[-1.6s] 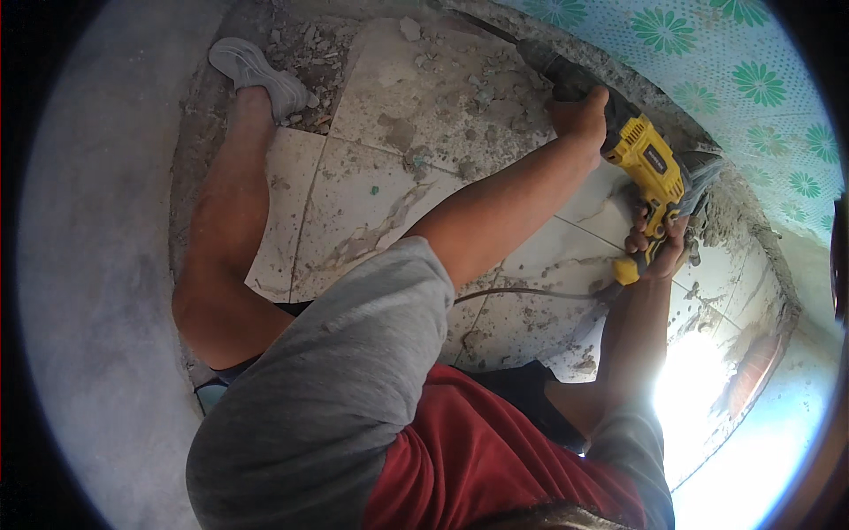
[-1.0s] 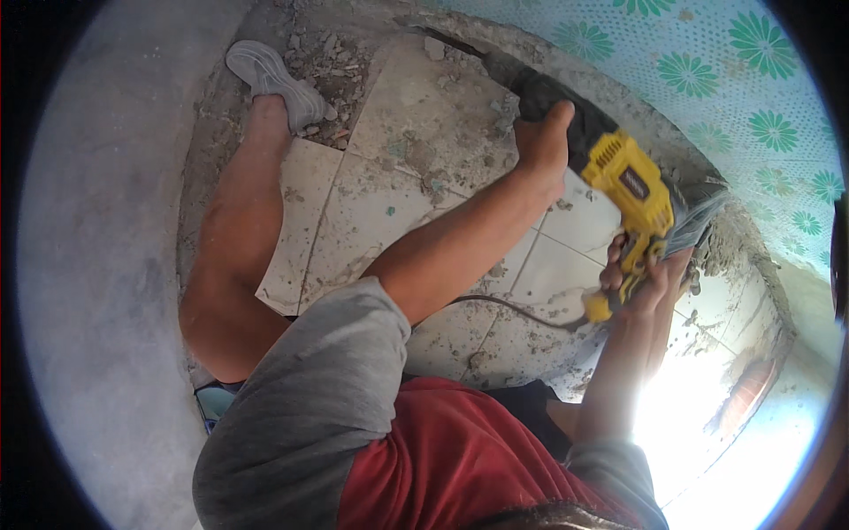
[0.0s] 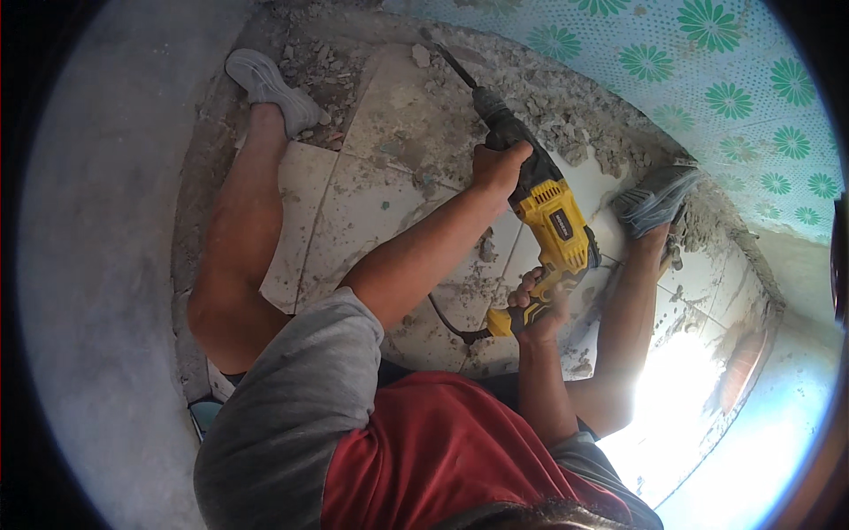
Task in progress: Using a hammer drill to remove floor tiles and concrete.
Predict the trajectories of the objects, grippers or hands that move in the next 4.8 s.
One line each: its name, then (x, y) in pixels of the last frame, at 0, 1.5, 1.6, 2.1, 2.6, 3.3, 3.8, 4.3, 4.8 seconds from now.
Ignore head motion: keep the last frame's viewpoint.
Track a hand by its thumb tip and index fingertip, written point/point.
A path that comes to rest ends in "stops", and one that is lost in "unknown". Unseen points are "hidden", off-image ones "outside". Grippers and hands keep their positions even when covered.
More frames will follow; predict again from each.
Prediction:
yellow and black hammer drill: (548, 204) (548, 281) (559, 274) (592, 210) (631, 172) (638, 104) (631, 86) (609, 71) (614, 82)
left hand: (524, 146)/(517, 149) (524, 199)/(550, 204) (532, 187)/(568, 195) (552, 130)/(592, 143) (578, 98)/(611, 107) (564, 57)/(602, 58) (556, 50)/(597, 48) (545, 39)/(594, 31) (542, 45)/(586, 43)
right hand: (562, 285)/(540, 273) (517, 416)/(526, 366) (525, 414)/(534, 364) (579, 366)/(597, 324) (657, 338)/(641, 300) (726, 274)/(697, 250) (730, 251)/(696, 232) (722, 244)/(687, 216) (716, 246)/(682, 224)

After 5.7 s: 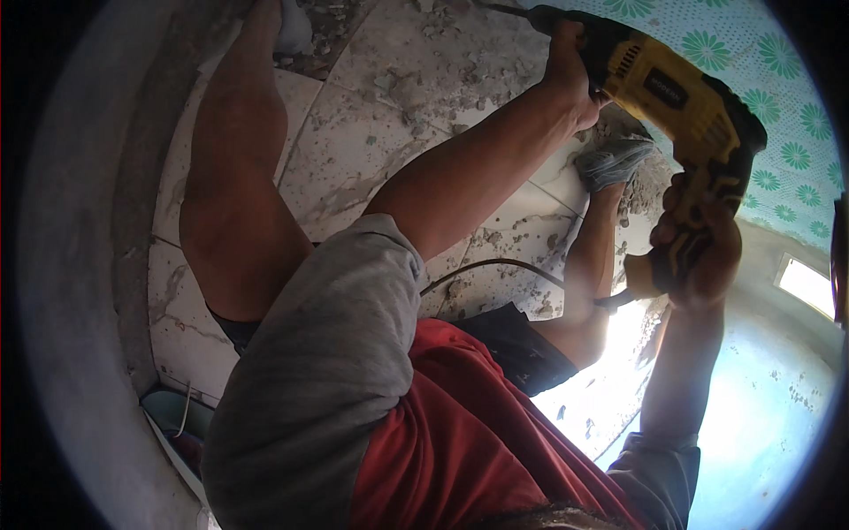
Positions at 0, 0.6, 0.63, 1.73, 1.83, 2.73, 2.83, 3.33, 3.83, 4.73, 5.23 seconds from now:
yellow and black hammer drill: (639, 69) (585, 114) (581, 118) (620, 127) (619, 141) (581, 182) (582, 192) (592, 208) (612, 167) (665, 124) (663, 105)
left hand: (579, 24)/(609, 35) (540, 56)/(581, 67) (540, 59)/(581, 70) (571, 59)/(614, 77) (573, 66)/(618, 86) (548, 101)/(594, 123) (553, 113)/(595, 135) (573, 139)/(603, 160) (584, 108)/(601, 126) (619, 81)/(623, 92) (609, 73)/(612, 83)
right hand: (712, 187)/(685, 167) (608, 243)/(601, 219) (602, 244)/(597, 220) (649, 281)/(634, 242) (640, 304)/(630, 258) (577, 316)/(576, 286) (575, 321)/(570, 292) (581, 325)/(578, 289) (608, 268)/(608, 250) (701, 213)/(682, 197) (705, 192)/(687, 178)

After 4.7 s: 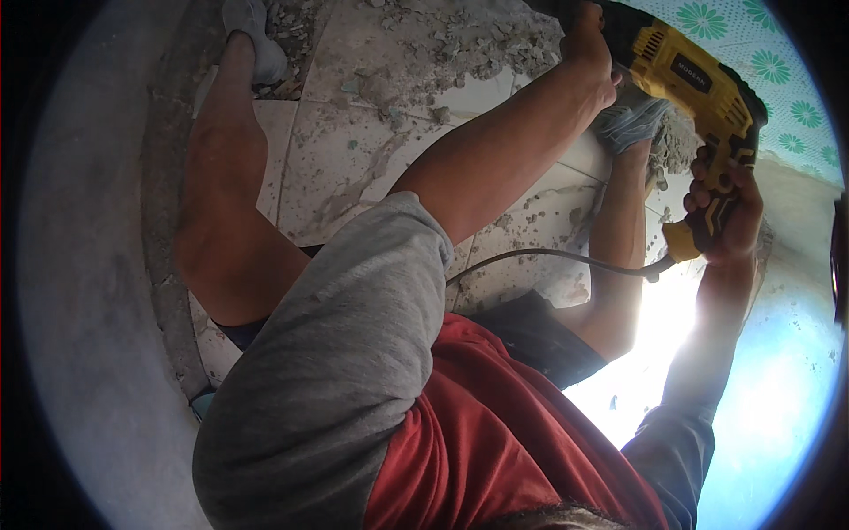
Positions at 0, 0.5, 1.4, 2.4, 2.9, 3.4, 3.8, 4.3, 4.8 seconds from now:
yellow and black hammer drill: (663, 53) (656, 31) (610, 235) (642, 166) (676, 161) (687, 150) (702, 136) (683, 143) (668, 156)
left hand: (596, 16)/(610, 29) (586, 11)/(599, 23) (589, 155)/(617, 170) (612, 99)/(639, 118) (641, 102)/(655, 112) (648, 92)/(655, 100) (655, 86)/(663, 90) (639, 87)/(650, 93) (620, 85)/(660, 101)
right hand: (731, 162)/(705, 144) (733, 133)/(708, 117) (587, 358)/(576, 346) (638, 280)/(632, 262) (695, 260)/(676, 239) (710, 243)/(693, 222) (733, 228)/(715, 206) (707, 239)/(691, 213) (691, 284)/(682, 244)

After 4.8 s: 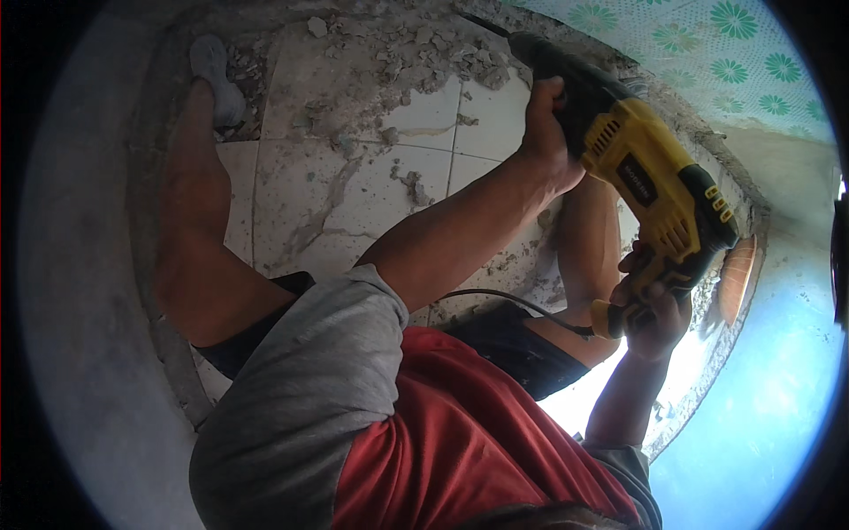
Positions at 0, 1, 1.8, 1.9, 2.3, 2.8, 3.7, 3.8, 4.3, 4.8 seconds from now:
yellow and black hammer drill: (618, 143) outside (543, 56) (556, 64) (558, 76) (577, 114) (518, 237) (513, 229) (505, 161) (513, 164)
left hand: (554, 75)/(605, 84) outside (483, 38)/(541, 12) (495, 37)/(555, 12) (496, 42)/(558, 26) (519, 62)/(576, 63) (476, 166)/(511, 171) (472, 157)/(505, 163) (465, 100)/(483, 108) (476, 104)/(483, 109)
right hand: (659, 284)/(649, 240) outside/(607, 39) (647, 270)/(644, 215) (657, 278)/(649, 240) (642, 275)/(635, 220) (631, 260)/(617, 231) (512, 358)/(515, 319) (510, 347)/(510, 308) (521, 274)/(511, 238) (528, 263)/(511, 241)

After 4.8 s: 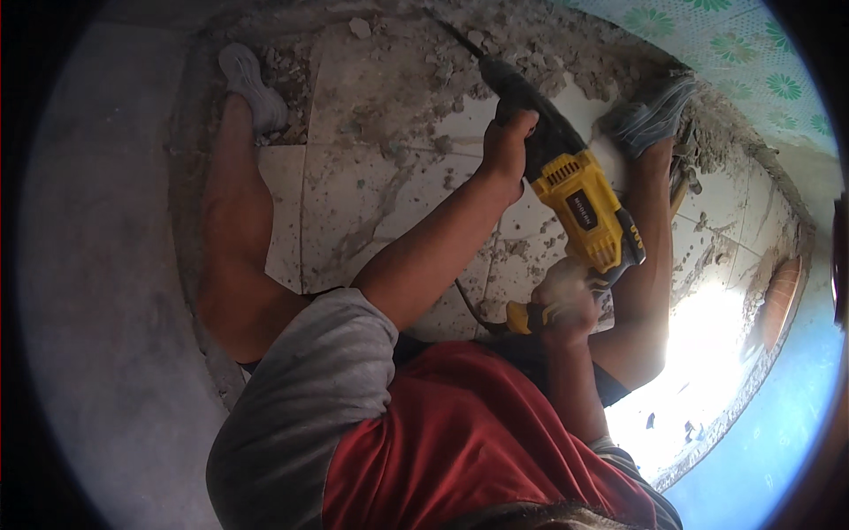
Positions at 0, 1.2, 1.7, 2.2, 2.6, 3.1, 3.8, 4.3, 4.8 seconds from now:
yellow and black hammer drill: (569, 180) (574, 177) (572, 173) (566, 161) (569, 163) (565, 162) (567, 156) (576, 149) (579, 148)
left hand: (531, 114)/(538, 118) (541, 116)/(537, 122) (541, 113)/(536, 124) (533, 107)/(518, 114) (536, 108)/(519, 113) (533, 107)/(515, 114) (535, 104)/(513, 112) (541, 96)/(515, 106) (543, 96)/(514, 106)
right hand: (580, 285)/(564, 260) (589, 265)/(568, 249) (588, 261)/(568, 244) (589, 249)/(568, 235) (587, 249)/(565, 235) (584, 247)/(563, 233) (590, 238)/(568, 226) (601, 231)/(579, 218) (604, 227)/(583, 214)

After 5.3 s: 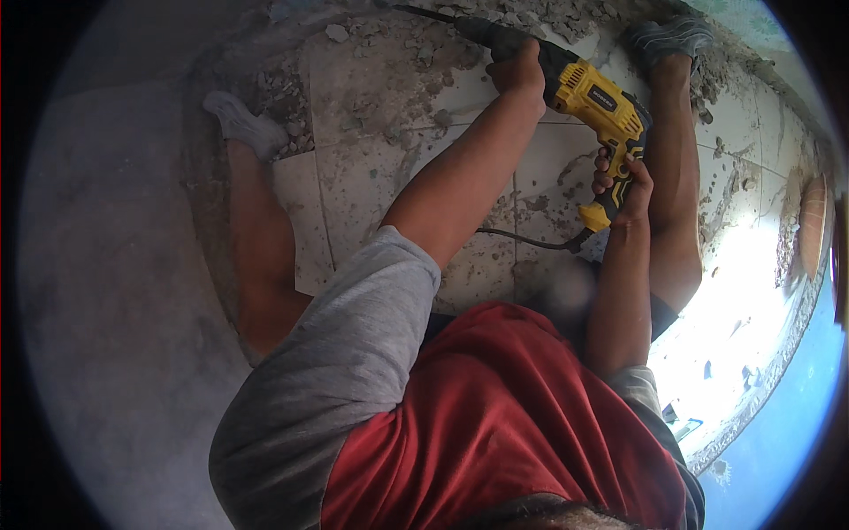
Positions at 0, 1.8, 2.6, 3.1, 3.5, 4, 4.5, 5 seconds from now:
yellow and black hammer drill: (582, 85) (586, 69) (575, 77) (551, 67) (554, 75) (554, 68) (556, 64) (558, 60)
left hand: (534, 46)/(506, 65) (532, 31)/(509, 51) (516, 34)/(506, 43) (496, 38)/(498, 43) (502, 38)/(492, 45) (501, 32)/(497, 45) stops
right hand: (630, 157)/(605, 148) (640, 137)/(614, 130) (632, 156)/(603, 145) (612, 134)/(584, 128) (611, 141)/(583, 140) (614, 131)/(586, 129) (616, 128)/(587, 125) (620, 121)/(592, 118)

